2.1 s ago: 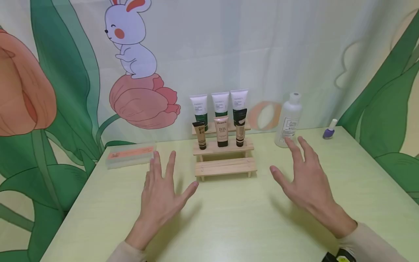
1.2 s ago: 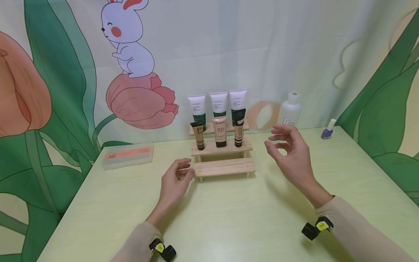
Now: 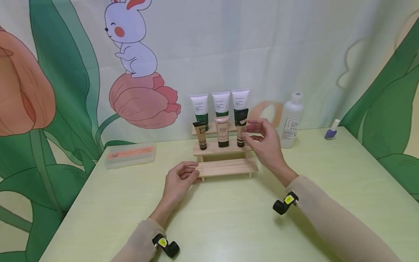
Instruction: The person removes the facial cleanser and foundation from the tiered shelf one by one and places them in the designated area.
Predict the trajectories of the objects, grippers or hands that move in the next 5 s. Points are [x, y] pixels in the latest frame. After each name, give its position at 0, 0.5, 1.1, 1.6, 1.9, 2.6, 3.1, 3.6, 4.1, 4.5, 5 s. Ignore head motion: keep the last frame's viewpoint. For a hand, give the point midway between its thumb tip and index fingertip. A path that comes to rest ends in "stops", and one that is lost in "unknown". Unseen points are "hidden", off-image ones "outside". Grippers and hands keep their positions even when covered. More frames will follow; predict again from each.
black and beige foundation tube: [241, 128] [241, 128] [244, 126] [259, 123] [269, 121] [308, 116] [336, 120] [352, 128] [352, 142] [350, 152] [347, 160]
right hand: [243, 128] [240, 129] [242, 128] [256, 125] [265, 123] [300, 118] [325, 120] [340, 129] [339, 141] [338, 150] [335, 158]

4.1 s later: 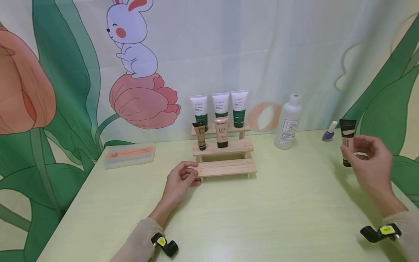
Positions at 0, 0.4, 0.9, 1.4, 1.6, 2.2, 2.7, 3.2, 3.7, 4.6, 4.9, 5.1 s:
black and beige foundation tube: [348, 143] [346, 152] [343, 161] [340, 163] [340, 164] [340, 166] stops
right hand: [336, 142] [335, 151] [332, 159] [329, 161] [328, 162] [327, 163] [330, 161] [335, 155] [323, 142] [270, 128] [255, 127] [247, 128]

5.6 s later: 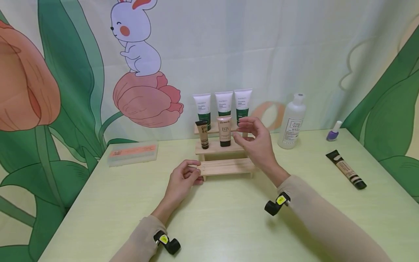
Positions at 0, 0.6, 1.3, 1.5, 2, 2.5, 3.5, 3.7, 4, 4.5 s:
pink BB cream tube: [225, 132] [225, 132] [225, 132] [225, 132] [234, 128] [259, 120] [300, 128] [305, 133] [310, 140] [314, 152]
right hand: [235, 128] [226, 127] [225, 129] [224, 128] [234, 125] [257, 118] [295, 125] [299, 129] [303, 136] [308, 145]

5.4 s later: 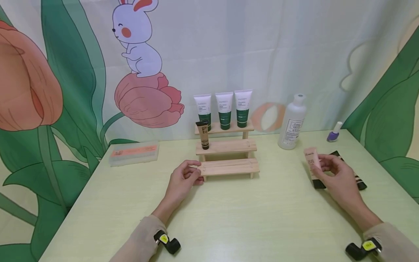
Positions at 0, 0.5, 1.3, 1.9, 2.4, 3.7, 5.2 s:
right hand: [307, 158] [304, 161] [306, 162] [308, 162] [297, 143] [234, 132] [207, 132]

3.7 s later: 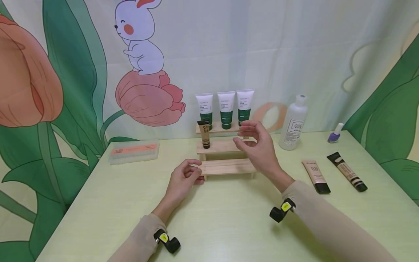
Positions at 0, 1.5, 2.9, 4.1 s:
small tan foundation tube: [205, 135] [205, 134] [208, 135] [255, 119]
right hand: [236, 132] [208, 131] [209, 131] [252, 118]

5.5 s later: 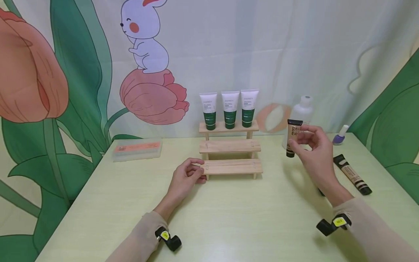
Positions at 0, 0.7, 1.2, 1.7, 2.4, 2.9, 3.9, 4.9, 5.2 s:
small tan foundation tube: [293, 138] [285, 161] [282, 168] [282, 172] stops
white and green cleanser tube: [248, 108] [248, 108] [248, 108] [248, 108] [248, 108] [248, 108] [248, 108] [251, 108] [261, 104]
right hand: [288, 134] [280, 154] [276, 159] [276, 162] [280, 161] [282, 152] [254, 113] [249, 110] [257, 107]

